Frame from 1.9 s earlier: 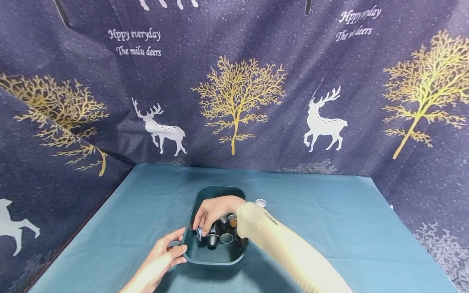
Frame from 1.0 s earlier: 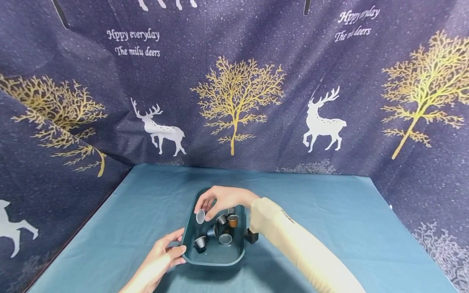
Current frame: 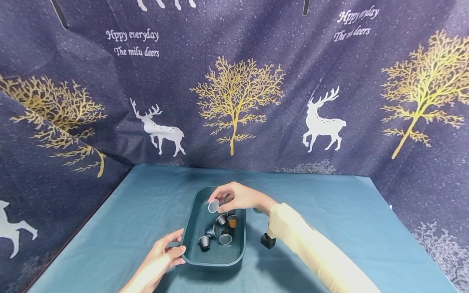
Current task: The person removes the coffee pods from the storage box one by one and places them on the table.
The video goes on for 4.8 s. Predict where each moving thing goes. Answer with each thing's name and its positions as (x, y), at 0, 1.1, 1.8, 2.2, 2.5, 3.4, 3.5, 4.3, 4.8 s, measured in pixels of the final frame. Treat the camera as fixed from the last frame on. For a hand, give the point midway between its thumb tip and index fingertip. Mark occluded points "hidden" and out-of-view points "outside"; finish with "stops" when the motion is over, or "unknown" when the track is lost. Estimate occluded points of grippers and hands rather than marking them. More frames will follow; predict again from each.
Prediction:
dark coffee pod with silver rim: (215, 206) (237, 198) (256, 197) (265, 196) (271, 197) (272, 203) stops
right hand: (212, 208) (235, 200) (254, 198) (263, 196) (268, 198) (271, 205) stops

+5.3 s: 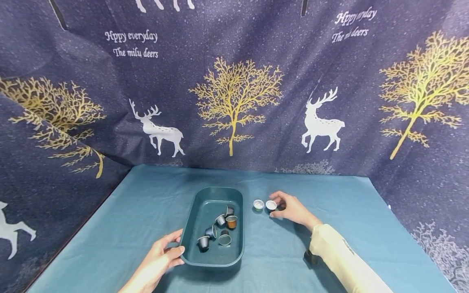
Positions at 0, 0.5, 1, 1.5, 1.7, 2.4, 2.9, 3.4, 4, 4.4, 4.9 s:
right hand: (269, 208) (269, 207) (269, 207) (267, 201) (265, 199) (251, 196) (241, 191) (235, 190) (227, 193) (226, 197) (222, 201)

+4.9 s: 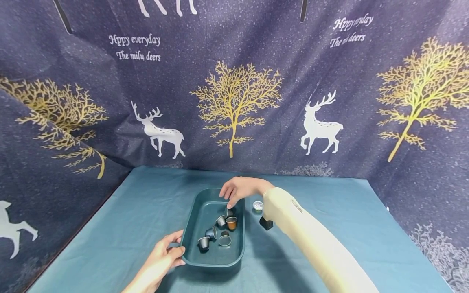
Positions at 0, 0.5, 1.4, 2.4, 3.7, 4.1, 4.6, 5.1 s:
dark gray coffee pod: (204, 243) (204, 243) (204, 243) (203, 245) (202, 232) (204, 224) (206, 222) (211, 218)
right hand: (222, 202) (214, 213) (200, 235) (200, 245) (202, 233) (203, 229) (204, 227) (208, 223)

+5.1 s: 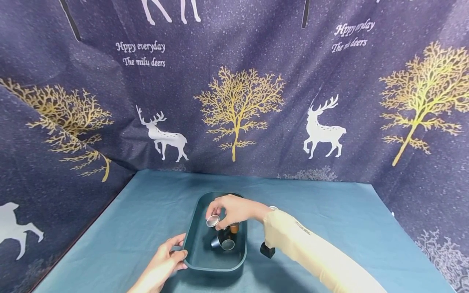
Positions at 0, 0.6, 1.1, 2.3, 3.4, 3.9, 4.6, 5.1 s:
dark gray coffee pod: (213, 221) (218, 218) (223, 216) (251, 204) (279, 199) (285, 205) (286, 211) (286, 212)
right hand: (211, 226) (215, 224) (220, 219) (248, 207) (276, 201) (283, 207) (285, 213) (284, 214)

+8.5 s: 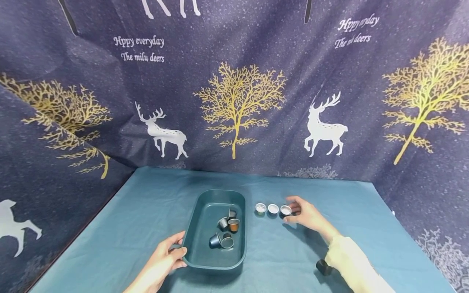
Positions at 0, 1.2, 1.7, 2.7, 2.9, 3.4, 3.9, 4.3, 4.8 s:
right hand: (284, 209) (246, 187) (229, 193) (208, 221) (207, 227) (207, 236) (209, 245) (212, 246) (209, 242)

